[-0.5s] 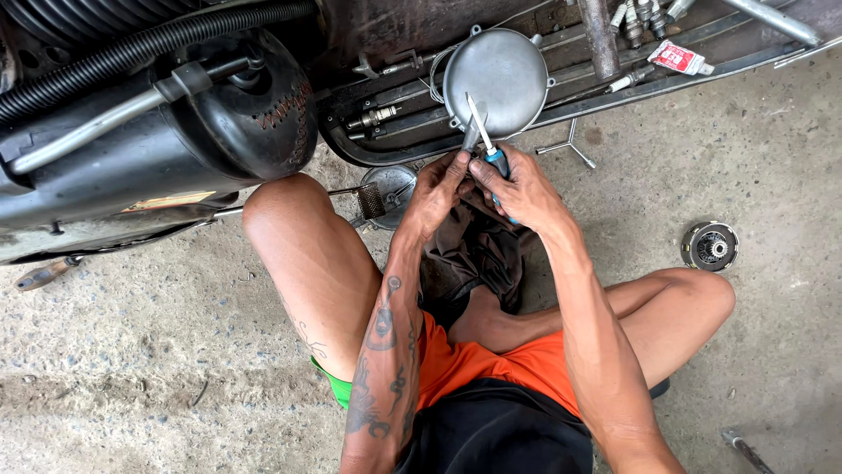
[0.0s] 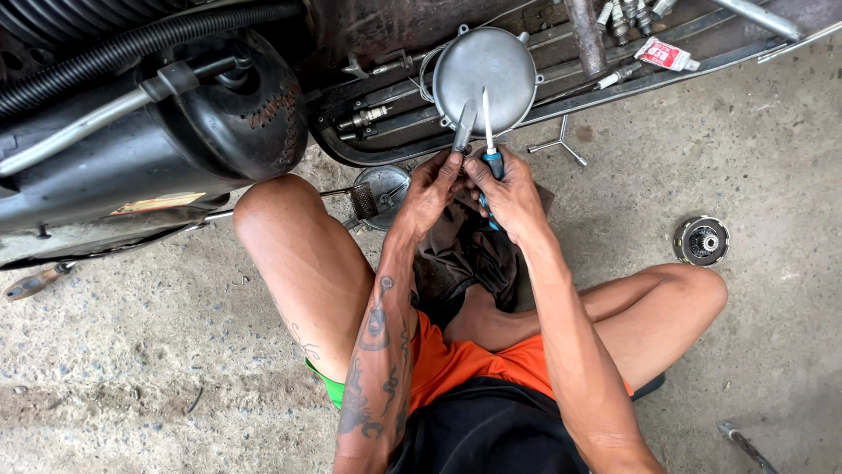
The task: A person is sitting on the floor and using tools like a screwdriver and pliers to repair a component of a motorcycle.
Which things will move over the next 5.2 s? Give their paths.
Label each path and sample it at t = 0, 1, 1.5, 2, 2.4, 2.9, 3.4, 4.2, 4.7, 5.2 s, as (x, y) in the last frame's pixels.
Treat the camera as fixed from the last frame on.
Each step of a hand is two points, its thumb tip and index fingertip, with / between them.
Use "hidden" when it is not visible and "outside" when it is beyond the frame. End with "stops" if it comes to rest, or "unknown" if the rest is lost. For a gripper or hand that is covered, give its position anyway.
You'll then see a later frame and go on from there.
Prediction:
left hand: (467, 149)/(479, 160) (453, 168)/(456, 132) (464, 184)/(462, 138) (456, 175)/(460, 139) (473, 166)/(465, 136) (477, 167)/(464, 138) (481, 171)/(466, 142) (470, 165)/(462, 142) (461, 158)/(454, 136) (463, 159)/(460, 145)

